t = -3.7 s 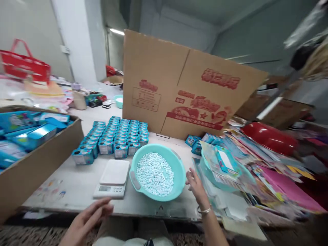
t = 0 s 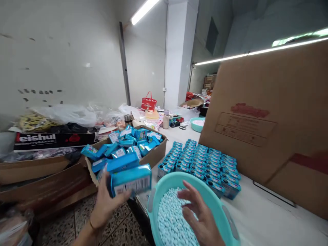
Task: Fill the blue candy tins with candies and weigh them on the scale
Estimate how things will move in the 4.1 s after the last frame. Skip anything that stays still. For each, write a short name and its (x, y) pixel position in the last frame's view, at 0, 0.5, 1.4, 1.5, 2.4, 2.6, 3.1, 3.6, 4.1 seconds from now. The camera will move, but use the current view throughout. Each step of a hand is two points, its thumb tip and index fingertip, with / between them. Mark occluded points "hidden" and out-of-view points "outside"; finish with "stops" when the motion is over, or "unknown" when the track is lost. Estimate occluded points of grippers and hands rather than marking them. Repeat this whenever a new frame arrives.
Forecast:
blue candy tin: (131, 181) outside outside outside (228, 230) (237, 221) (163, 185) (162, 183) (180, 202)
blue candy tin: (123, 163) (216, 244) outside outside (209, 217) (227, 229) (164, 201) (165, 196) (180, 211)
left hand: (131, 185)/(119, 163) (209, 223)/(215, 220) outside outside (213, 209)/(210, 202) (229, 231)/(195, 194) (176, 203)/(160, 177) (173, 197)/(159, 180) (178, 217)/(181, 202)
right hand: (184, 210)/(182, 186) outside outside outside outside/(258, 229) outside/(260, 225) (188, 230)/(182, 215) (175, 227)/(169, 219) (198, 193)/(196, 192)

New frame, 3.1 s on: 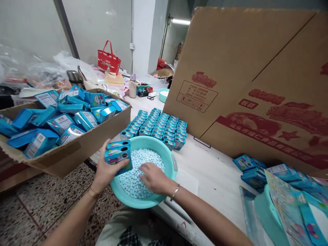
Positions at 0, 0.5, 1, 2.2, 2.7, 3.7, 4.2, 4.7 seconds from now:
blue candy tin: (119, 147) (119, 146) (139, 159) (144, 150) (138, 150) (142, 172) (147, 152) (142, 150)
blue candy tin: (119, 160) (121, 156) (138, 165) (143, 157) (137, 158) (139, 178) (146, 159) (142, 157)
left hand: (131, 159)/(116, 141) (130, 155)/(116, 144) (135, 170)/(139, 159) (146, 161)/(141, 146) (141, 163)/(136, 146) (138, 180)/(144, 169) (146, 164)/(144, 148) (147, 159)/(141, 144)
right hand: (141, 175)/(137, 167) (133, 177)/(129, 173) (155, 150)/(154, 150) (151, 137)/(149, 140) (150, 141)/(146, 143) (154, 160)/(155, 159) (154, 140)/(150, 143) (154, 134)/(153, 137)

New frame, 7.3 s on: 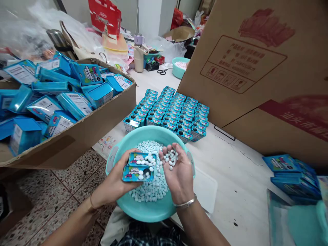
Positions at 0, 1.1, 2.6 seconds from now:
blue candy tin: (142, 160) (146, 167) (244, 189)
blue candy tin: (138, 174) (140, 182) (235, 196)
left hand: (145, 182)/(144, 153) (148, 197)/(148, 159) (246, 211)/(238, 176)
right hand: (175, 145)/(174, 147) (172, 156)/(162, 156) (179, 205)/(176, 200)

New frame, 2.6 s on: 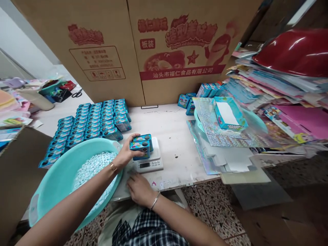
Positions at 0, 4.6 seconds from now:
blue candy tin: (143, 141) (132, 106)
right hand: (127, 187)/(127, 185) (137, 101)/(139, 101)

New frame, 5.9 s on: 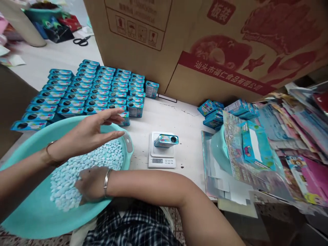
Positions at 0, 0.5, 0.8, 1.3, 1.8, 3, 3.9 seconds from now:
blue candy tin: (166, 141) (166, 141) (166, 141) (166, 141) (179, 142) (176, 142) (178, 138)
handful of pale blue candies: hidden (85, 179) (88, 168) (164, 163) (194, 150) (201, 153) (204, 159)
left hand: (124, 132)/(126, 111) (103, 130)/(105, 114) (130, 131)/(132, 114) (164, 141)/(163, 120) (183, 145)/(190, 138) (177, 145)/(175, 136) (172, 136)/(173, 120)
right hand: (75, 198)/(79, 187) (65, 170)/(69, 175) (83, 160)/(81, 163) (160, 150)/(160, 157) (200, 144)/(200, 144) (206, 147)/(207, 149) (208, 152)/(210, 154)

